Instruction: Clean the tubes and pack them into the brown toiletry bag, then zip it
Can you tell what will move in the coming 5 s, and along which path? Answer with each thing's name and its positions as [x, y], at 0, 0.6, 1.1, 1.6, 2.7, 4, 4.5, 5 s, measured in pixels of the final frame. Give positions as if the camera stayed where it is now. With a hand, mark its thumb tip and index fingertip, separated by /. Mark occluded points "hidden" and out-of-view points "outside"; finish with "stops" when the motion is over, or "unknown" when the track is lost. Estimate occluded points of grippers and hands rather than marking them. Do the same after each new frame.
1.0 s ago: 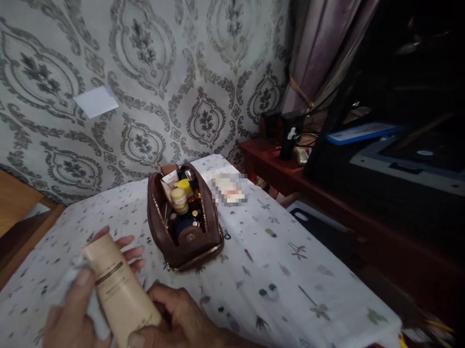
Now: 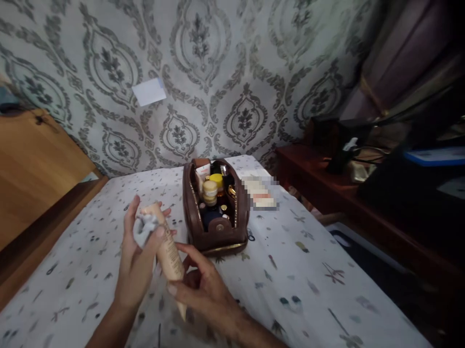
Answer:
beige cosmetic tube: [169, 256] [162, 273] [167, 252] [124, 244] [123, 252] [122, 234] [119, 265] [128, 257]
white cleaning wipe: [145, 228] [142, 254] [119, 235] [102, 221] [106, 243] [126, 266] [99, 283] [120, 268]
left hand: [162, 221]/[141, 198] [145, 206]/[151, 203] unknown
right hand: [165, 290]/[167, 246] [162, 292]/[164, 281] [161, 277]/[169, 242] [122, 260]/[141, 233] [125, 272]/[130, 247] [124, 259]/[133, 230] [139, 239]/[147, 225] [119, 254]/[133, 244]

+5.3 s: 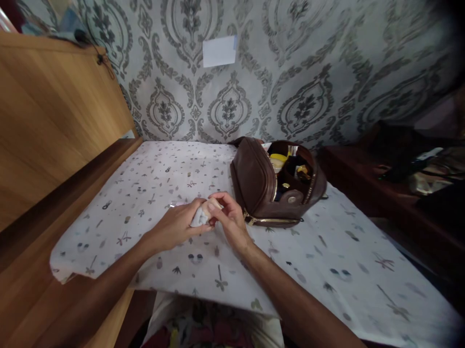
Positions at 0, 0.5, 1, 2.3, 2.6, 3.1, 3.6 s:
beige cosmetic tube: [208, 210] [192, 206] [184, 201] [188, 194] [190, 188] [196, 187] [190, 194]
white cleaning wipe: [199, 217] [158, 202] [150, 192] hidden [168, 184] [181, 188] [160, 183]
left hand: [212, 225]/[209, 211] [171, 193]/[171, 192] [134, 166]/[151, 172] unknown
right hand: [209, 203]/[211, 201] [217, 196]/[220, 199] [209, 199]/[206, 206] [202, 208]/[202, 211] [200, 208]/[203, 208] [199, 208]/[203, 201] [200, 212]/[202, 199]

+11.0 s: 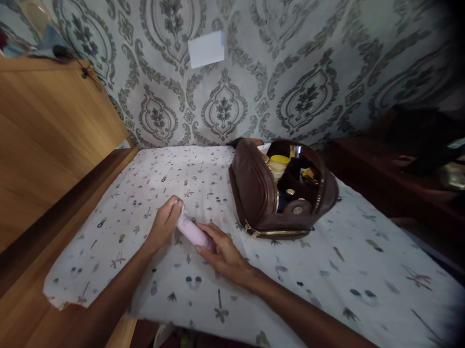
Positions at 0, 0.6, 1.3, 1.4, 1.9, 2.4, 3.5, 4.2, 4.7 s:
pink tube with silver cap: [195, 233] [208, 237] [211, 226] [216, 220] [203, 237] [200, 231] [194, 215] [204, 206] [194, 223]
white cleaning wipe: [179, 211] [193, 215] [199, 222] [207, 221] [194, 242] [182, 224] [178, 207] [195, 205] [187, 218]
left hand: [181, 200]/[181, 211] [188, 186]/[194, 199] [206, 206]/[204, 203] [214, 212]/[210, 208] [206, 215]/[207, 221] [192, 229]/[183, 232] [169, 199]/[179, 193] [210, 217]/[209, 221] [188, 195]/[188, 200]
right hand: [196, 247]/[191, 226] [213, 221]/[198, 230] [207, 233]/[210, 224] [210, 228]/[215, 224] [207, 229]/[211, 228] [210, 224]/[214, 216] [202, 237]/[202, 231] [203, 235]/[207, 226] [200, 249]/[193, 230]

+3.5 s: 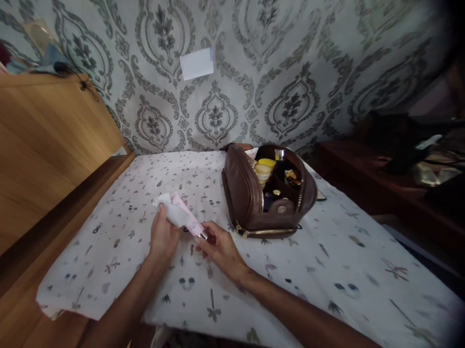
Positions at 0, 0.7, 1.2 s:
pink tube with silver cap: [187, 217] [195, 207] [187, 224]
white cleaning wipe: [171, 210] [187, 206] [180, 219]
left hand: [163, 202]/[173, 196] [201, 217]/[201, 222] [181, 198]/[181, 203]
right hand: [194, 238]/[195, 232] [195, 235]/[199, 227] [193, 250]/[186, 231]

